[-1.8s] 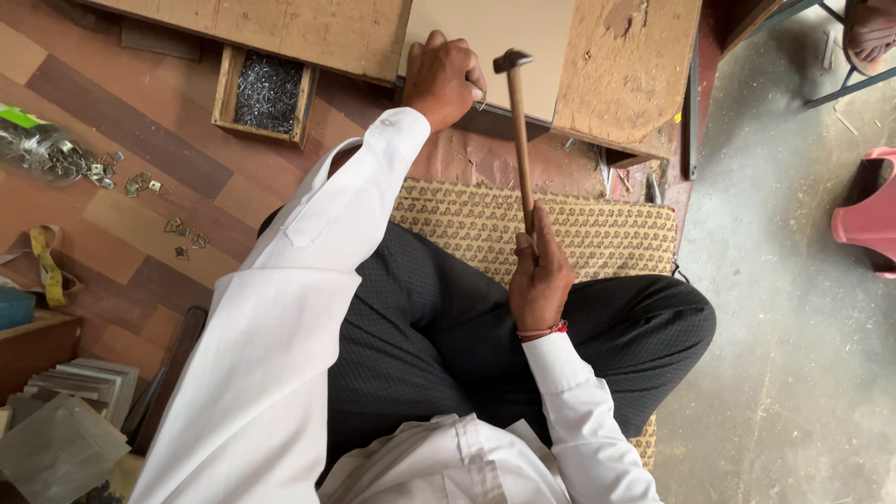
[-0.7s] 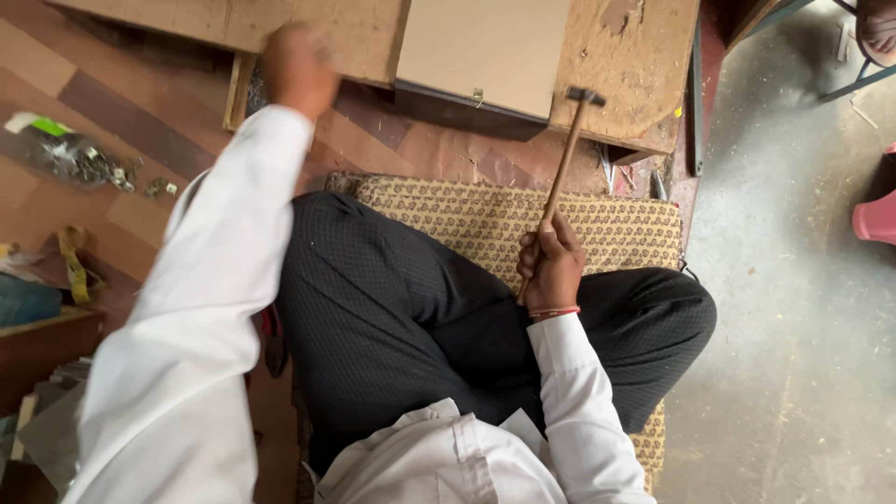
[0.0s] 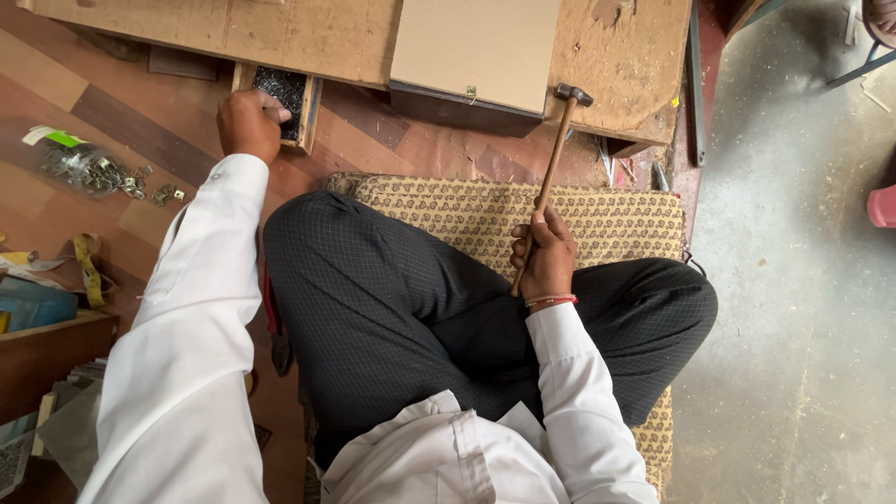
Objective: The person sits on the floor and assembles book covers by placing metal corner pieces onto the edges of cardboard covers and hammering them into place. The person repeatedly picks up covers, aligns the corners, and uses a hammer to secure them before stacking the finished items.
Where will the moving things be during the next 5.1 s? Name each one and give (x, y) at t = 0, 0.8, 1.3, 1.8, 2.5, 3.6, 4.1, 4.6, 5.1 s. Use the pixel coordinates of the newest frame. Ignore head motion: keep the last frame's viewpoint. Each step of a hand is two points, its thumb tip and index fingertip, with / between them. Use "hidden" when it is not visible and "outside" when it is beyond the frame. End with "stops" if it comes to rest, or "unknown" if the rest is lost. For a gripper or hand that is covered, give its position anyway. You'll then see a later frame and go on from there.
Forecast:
small hammer with wooden handle: (550, 175) (563, 155) (507, 150) (504, 153) (548, 179) (548, 159) stops
left hand: (280, 111)/(281, 109) (436, 86)/(440, 93) (442, 104)/(450, 99) (437, 110)/(447, 107) (449, 87)/(452, 87) (459, 68)/(462, 65) (458, 69)/(456, 68) (464, 85)/(464, 84) (464, 92)/(468, 91)
right hand: (539, 216)/(535, 198) (539, 216)/(555, 195) (513, 223)/(523, 192) (514, 220)/(524, 189) (537, 217)/(548, 192) (481, 106)/(472, 109) stops

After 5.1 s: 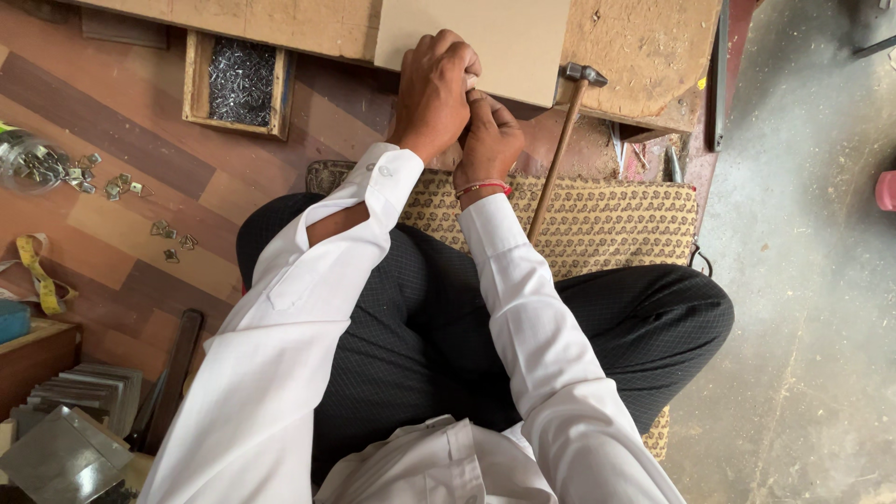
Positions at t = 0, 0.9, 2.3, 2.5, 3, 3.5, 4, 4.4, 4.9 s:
small hammer with wooden handle: (557, 157) (557, 157) (529, 147) (517, 147) (529, 145) (515, 151) (523, 153) (519, 138) (509, 143)
tan rectangular board: (479, 39) (479, 39) (479, 39) (479, 39) (479, 39) outside (473, 32) (470, 52) (469, 48)
left hand: (464, 76)/(468, 76) (462, 79)/(468, 83) (450, 67)/(457, 64) (444, 67)/(455, 60) (449, 81)/(467, 78) (450, 91)/(469, 89) (444, 63)/(443, 87) stops
right hand: (479, 93)/(471, 93) (545, 171)/(563, 168) (527, 223)/(541, 187) (517, 223)/(522, 185) (524, 229)/(538, 194) (512, 224)/(522, 192) (515, 230)/(524, 189) (504, 225)/(519, 191) (503, 220)/(511, 188)

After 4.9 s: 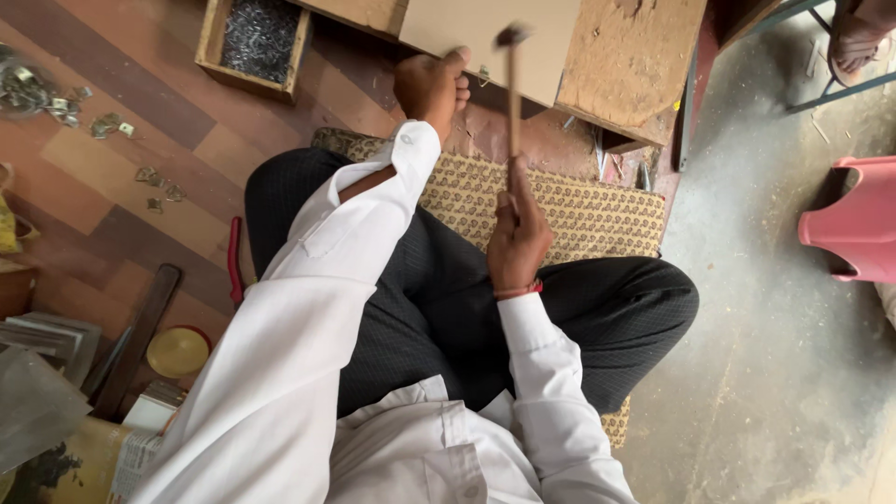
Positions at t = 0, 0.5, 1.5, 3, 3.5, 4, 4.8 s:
small hammer with wooden handle: (514, 129) (504, 143) (552, 184) (511, 116) (527, 96) (515, 121) (536, 97)
tan rectangular board: (489, 35) (492, 18) outside outside outside outside (500, 7)
left hand: (463, 51)/(461, 69) (464, 47)/(460, 68) (435, 13)/outside (450, 22)/outside (444, 20)/outside (439, 12)/outside (437, 22)/outside
right hand: (503, 198)/(516, 166) (508, 202)/(519, 168) (540, 197)/(556, 175) (525, 177)/(532, 141) (527, 174)/(538, 141) (520, 179)/(529, 142) (530, 176)/(534, 146)

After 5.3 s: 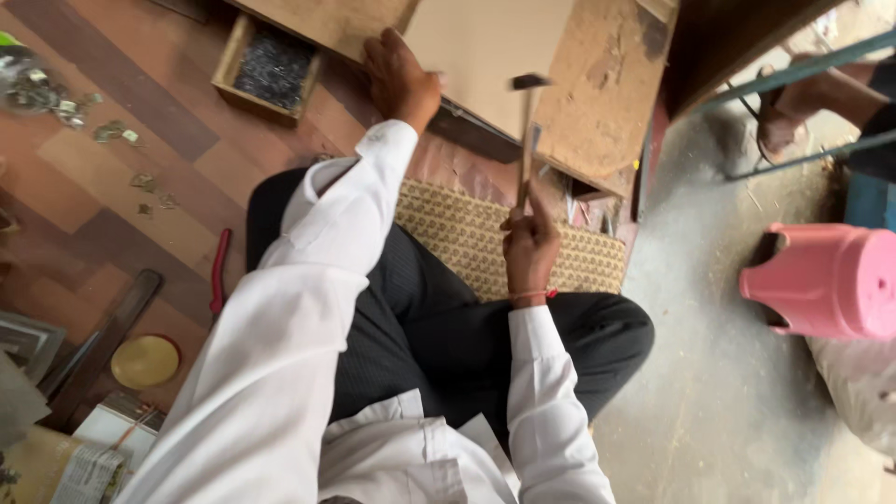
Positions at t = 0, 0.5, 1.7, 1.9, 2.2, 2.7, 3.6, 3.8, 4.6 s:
small hammer with wooden handle: (525, 165) (542, 201) (608, 200) stops
tan rectangular board: (483, 53) (517, 49) hidden hidden hidden hidden hidden hidden hidden
tan rectangular board: hidden outside outside outside outside outside outside outside (572, 98)
small metal hanger clip: (456, 111) (498, 141) hidden hidden hidden hidden hidden hidden hidden
left hand: (438, 75)/(398, 39) (467, 79)/(462, 66) outside (737, 98)/(751, 52) (482, 19)/(474, 11) outside outside outside (547, 183)/(573, 172)
right hand: (515, 213)/(526, 188) (526, 208)/(535, 199) (621, 177)/(609, 167) (610, 181)/(600, 171) (567, 198)/(569, 192) (530, 207)/(539, 195) (559, 190)/(581, 190) (566, 185)/(582, 178) (628, 219)/(631, 181)

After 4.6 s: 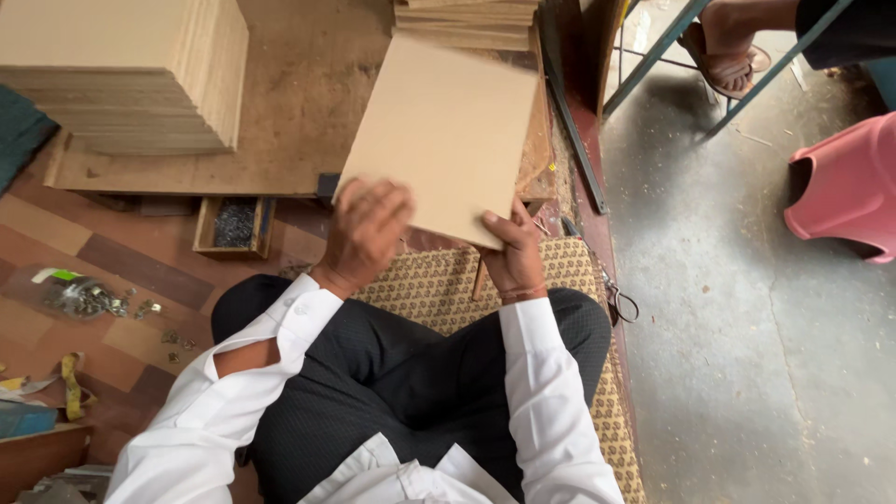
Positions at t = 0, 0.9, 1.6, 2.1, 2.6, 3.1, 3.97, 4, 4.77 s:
tan rectangular board: (441, 140) (385, 141) (383, 146) (350, 132) (346, 147) stops
left hand: (401, 213)/(409, 196) (350, 208)/(326, 180) (334, 189)/(330, 175) (330, 191)/(312, 169) (141, 321)/(135, 308) unknown
right hand: (488, 211)/(486, 180) (436, 184)/(444, 158) (430, 193)/(432, 172) (430, 208)/(435, 191) (388, 288)/(389, 279) (379, 293)/(376, 288) (402, 264)/(399, 257) (402, 264)/(400, 260) (402, 255)/(398, 256)

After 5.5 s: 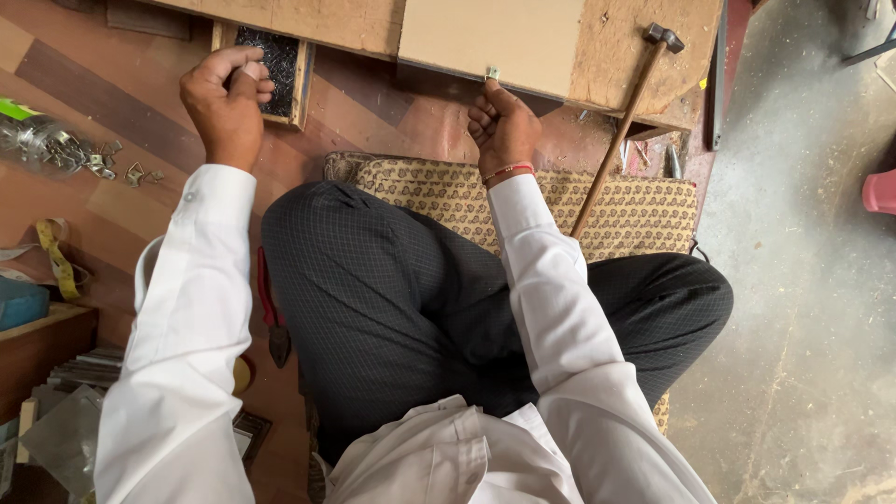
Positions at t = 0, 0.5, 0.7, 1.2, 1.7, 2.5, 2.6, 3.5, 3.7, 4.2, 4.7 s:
left hand: (258, 61)/(262, 53) (448, 39)/(453, 38) (475, 50)/(477, 50) (472, 59)/(482, 62) (483, 64)/(485, 63) (481, 62)/(482, 69) (483, 64)/(483, 70) (489, 64)/(486, 66) stops
right hand: (495, 82)/(489, 93) (492, 74)/(485, 77) (492, 74)/(486, 74) (493, 76)/(486, 78) (493, 74)/(485, 75) (496, 83)/(484, 78) (494, 82)/(484, 79) (495, 84)/(484, 85) (495, 83)/(483, 86) (501, 76)/(490, 78) (499, 73)/(491, 81)

